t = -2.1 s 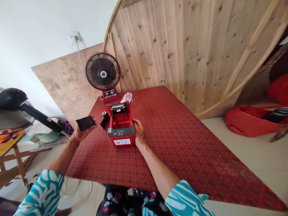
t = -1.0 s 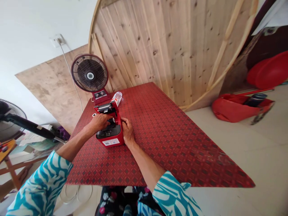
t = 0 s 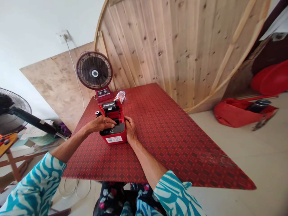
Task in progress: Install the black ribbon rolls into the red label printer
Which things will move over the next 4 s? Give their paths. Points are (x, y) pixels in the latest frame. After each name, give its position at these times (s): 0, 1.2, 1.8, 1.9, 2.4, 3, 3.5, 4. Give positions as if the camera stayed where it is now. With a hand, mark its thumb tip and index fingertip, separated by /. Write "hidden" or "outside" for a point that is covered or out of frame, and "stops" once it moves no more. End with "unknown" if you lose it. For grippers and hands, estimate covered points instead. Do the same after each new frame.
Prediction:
right hand: (127, 121)/(123, 118) (127, 121)/(124, 118) (127, 122)/(124, 118) (127, 122)/(124, 118) (127, 122)/(124, 118) (126, 119)/(124, 116) (120, 104)/(120, 105) (122, 117)/(123, 114)

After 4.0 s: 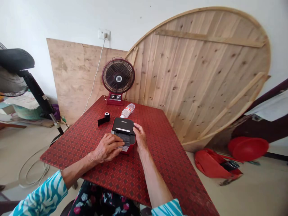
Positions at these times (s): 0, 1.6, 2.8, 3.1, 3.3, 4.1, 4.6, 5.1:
black ribbon roll: hidden hidden (123, 129) (123, 129) (123, 130) (125, 129) (113, 116) (101, 115)
left hand: (118, 145)/(123, 141) (113, 134)/(117, 121) (115, 127)/(118, 128) (121, 123)/(125, 125) (124, 127)/(127, 129) (124, 131)/(126, 130) (111, 118)/(110, 111) (102, 115)/(98, 112)

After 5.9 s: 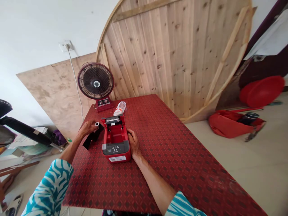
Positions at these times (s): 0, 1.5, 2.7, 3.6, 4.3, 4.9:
black ribbon roll: (99, 127) (118, 138) (116, 138) hidden hidden hidden
left hand: (98, 127)/(97, 125) (115, 140)/(117, 136) (113, 155)/(116, 153) (110, 159)/(114, 153) (107, 137)/(103, 128) (105, 145)/(104, 129)
right hand: (129, 134)/(126, 130) (128, 134)/(125, 129) (128, 135)/(125, 130) (125, 129)/(124, 127) (125, 130)/(125, 125) (128, 131)/(125, 127)

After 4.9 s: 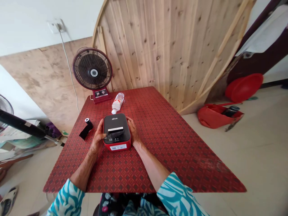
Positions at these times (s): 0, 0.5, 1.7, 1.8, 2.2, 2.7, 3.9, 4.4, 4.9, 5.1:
black ribbon roll: (89, 123) (89, 123) (89, 123) (89, 123) (89, 123) (89, 123) (89, 123) (89, 123) (87, 123) (103, 125)
black ribbon roll: hidden hidden (118, 128) (118, 128) (118, 127) (119, 125) (99, 120) stops
left hand: (107, 134)/(105, 119) (106, 134)/(105, 120) (107, 130)/(107, 122) (111, 128)/(112, 122) (120, 128)/(122, 128) (118, 127)/(122, 123) (98, 118)/(98, 116) (84, 124)/(84, 120) (88, 123)/(88, 118) (102, 127)/(103, 118)

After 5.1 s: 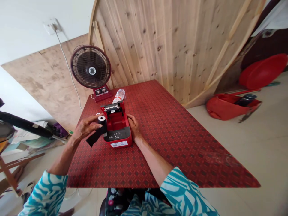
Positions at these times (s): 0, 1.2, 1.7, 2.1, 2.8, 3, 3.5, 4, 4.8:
black ribbon roll: (102, 123) (119, 126) (119, 127) (120, 127) (116, 127) (116, 128) hidden hidden hidden
left hand: (101, 125)/(102, 116) (113, 133)/(113, 126) (115, 131)/(116, 130) (117, 140)/(119, 139) (116, 142)/(119, 141) (115, 142)/(119, 141) (103, 127)/(102, 121) (107, 126)/(104, 116) (105, 133)/(104, 119)
right hand: (129, 118)/(125, 115) (128, 118)/(125, 115) (128, 118)/(125, 115) (128, 119)/(125, 115) (123, 104)/(119, 104) (125, 106)/(120, 110) (125, 117)/(125, 113) (126, 118)/(124, 112) (130, 119)/(126, 116)

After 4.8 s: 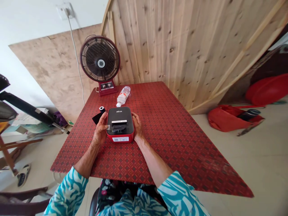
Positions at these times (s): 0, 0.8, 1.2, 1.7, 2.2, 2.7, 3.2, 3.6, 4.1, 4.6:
black ribbon roll: hidden (121, 123) (121, 123) (121, 123) (119, 121) (121, 121) (87, 113) (94, 116) (91, 119) (91, 119)
left hand: (107, 126)/(107, 113) (109, 128)/(109, 115) (109, 129)/(109, 115) (117, 121)/(122, 119) (120, 122)/(123, 123) (121, 123)/(126, 121) (87, 113)/(85, 106) (94, 116)/(92, 113) (98, 112)/(99, 108) (99, 110)/(99, 108)

